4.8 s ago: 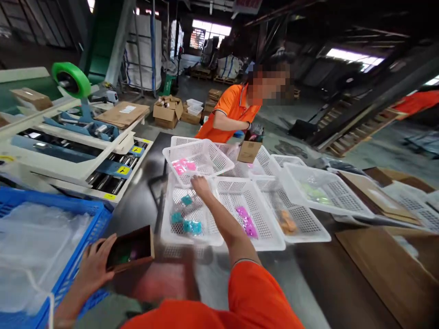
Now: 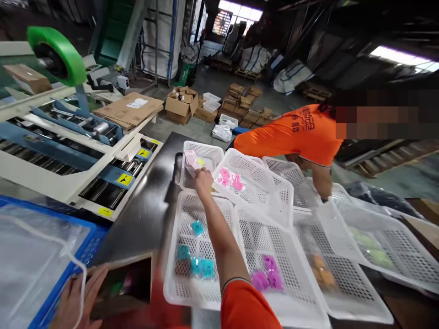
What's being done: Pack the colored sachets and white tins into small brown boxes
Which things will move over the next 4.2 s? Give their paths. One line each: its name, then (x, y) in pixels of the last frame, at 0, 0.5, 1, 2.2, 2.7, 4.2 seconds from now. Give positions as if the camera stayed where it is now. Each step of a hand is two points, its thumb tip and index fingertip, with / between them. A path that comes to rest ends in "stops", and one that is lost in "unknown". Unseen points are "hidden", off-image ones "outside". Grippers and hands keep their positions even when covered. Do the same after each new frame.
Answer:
small brown cardboard box: hidden (126, 312) (110, 315) (119, 307) (125, 302) (138, 275)
pink leaflet with yellow sachet: (193, 164) (171, 240) hidden hidden hidden hidden
right hand: (197, 175)/(194, 175) (183, 242)/(195, 253) (128, 296)/(127, 288) (128, 303)/(123, 300) (151, 302)/(147, 303) (148, 291)/(156, 261)

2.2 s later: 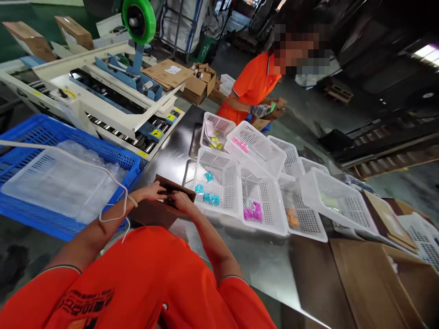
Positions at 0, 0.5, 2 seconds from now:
small brown cardboard box: (163, 203) (166, 202) (170, 195)
right hand: (169, 201)/(164, 201) (182, 205)/(179, 205) (175, 206)/(181, 191)

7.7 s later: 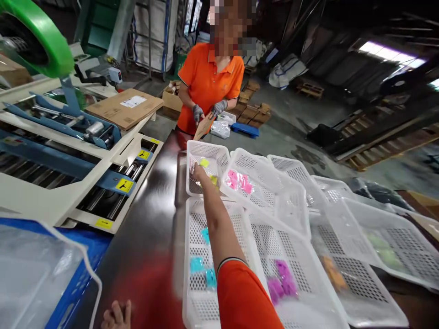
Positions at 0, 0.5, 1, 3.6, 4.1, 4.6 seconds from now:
pink printed leaflet: (195, 172) (202, 161) (199, 166) (199, 175) stops
right hand: (194, 175)/(195, 168) (207, 167)/(207, 168) (204, 164)/(204, 170) (188, 199)/(186, 190) (183, 318)/(173, 308) outside/(167, 316)

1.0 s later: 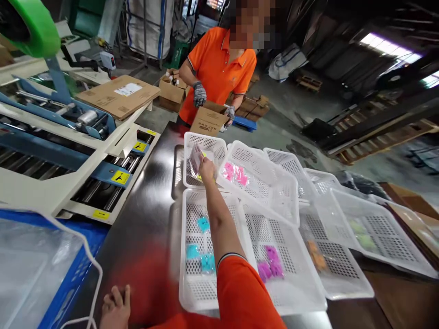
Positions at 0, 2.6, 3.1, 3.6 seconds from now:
pink printed leaflet: (197, 159) (196, 168) stops
right hand: (202, 157)/(201, 162) (186, 191)/(183, 182) (180, 300)/(171, 292) (176, 313)/(165, 299)

